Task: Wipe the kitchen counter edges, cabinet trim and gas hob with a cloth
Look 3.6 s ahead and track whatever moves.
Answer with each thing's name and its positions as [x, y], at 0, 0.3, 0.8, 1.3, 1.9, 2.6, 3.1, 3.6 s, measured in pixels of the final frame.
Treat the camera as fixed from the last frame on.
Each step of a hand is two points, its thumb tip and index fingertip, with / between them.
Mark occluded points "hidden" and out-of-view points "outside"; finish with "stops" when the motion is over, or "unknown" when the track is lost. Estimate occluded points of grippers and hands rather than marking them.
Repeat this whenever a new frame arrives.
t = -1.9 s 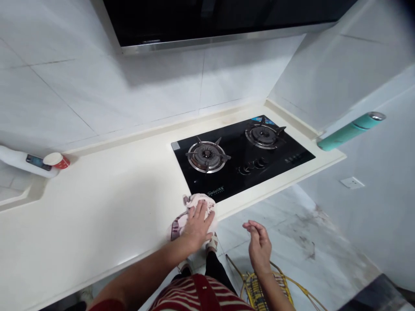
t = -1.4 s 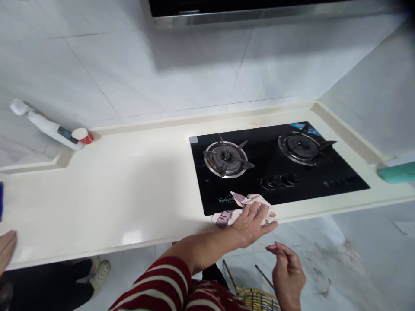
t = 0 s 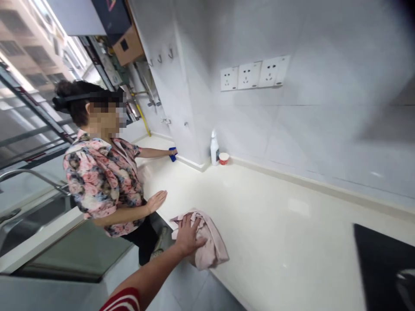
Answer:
pale pink cloth with purple print: [202, 238] [220, 241] [231, 275] [212, 251] outside [319, 286] [337, 257] [370, 229]
left hand: [203, 242]/[199, 220] [229, 237]/[218, 216] [234, 304]/[230, 282] [221, 258]/[217, 245] outside/[354, 306] [354, 310]/[348, 273] [374, 265]/[374, 245] outside

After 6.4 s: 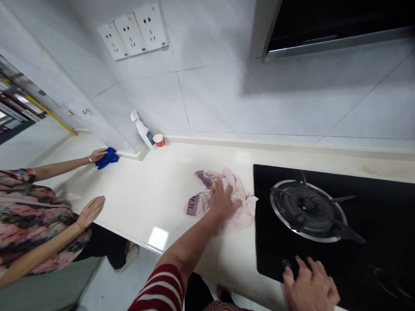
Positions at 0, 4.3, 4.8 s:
pale pink cloth with purple print: [224, 201] hidden [197, 280]

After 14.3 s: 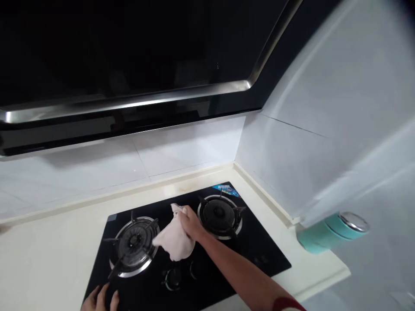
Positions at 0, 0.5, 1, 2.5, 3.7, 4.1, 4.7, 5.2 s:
pale pink cloth with purple print: [175, 236] [243, 183] [234, 197] [227, 195] [228, 188] [218, 186] [232, 190] [230, 185]
right hand: [182, 210]/[177, 211] [229, 172]/[230, 174] [218, 191]/[221, 191] [205, 192]/[209, 191] [212, 178]/[214, 178] [196, 201]/[196, 203] [223, 193]/[224, 193] [203, 194]/[203, 194]

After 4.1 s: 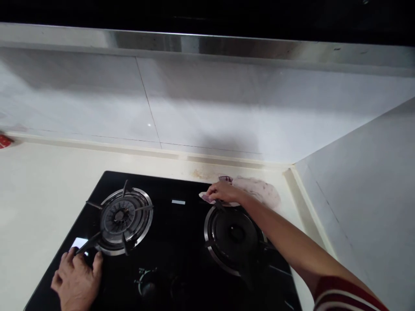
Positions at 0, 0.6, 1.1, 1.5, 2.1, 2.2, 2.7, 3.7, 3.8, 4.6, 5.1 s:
pale pink cloth with purple print: [248, 191] [265, 204] [269, 198] [272, 200] [271, 201] [272, 203] [273, 201] [278, 207] [281, 214] [295, 304] outside
right hand: [208, 196]/[207, 197] [248, 200]/[251, 201] [221, 190]/[221, 190] [214, 188]/[209, 185] [238, 189]/[233, 181] [242, 189]/[237, 179] [256, 199]/[250, 194] [259, 193]/[263, 188] [263, 197]/[267, 191] [271, 272]/[273, 272] [215, 297]/[216, 297]

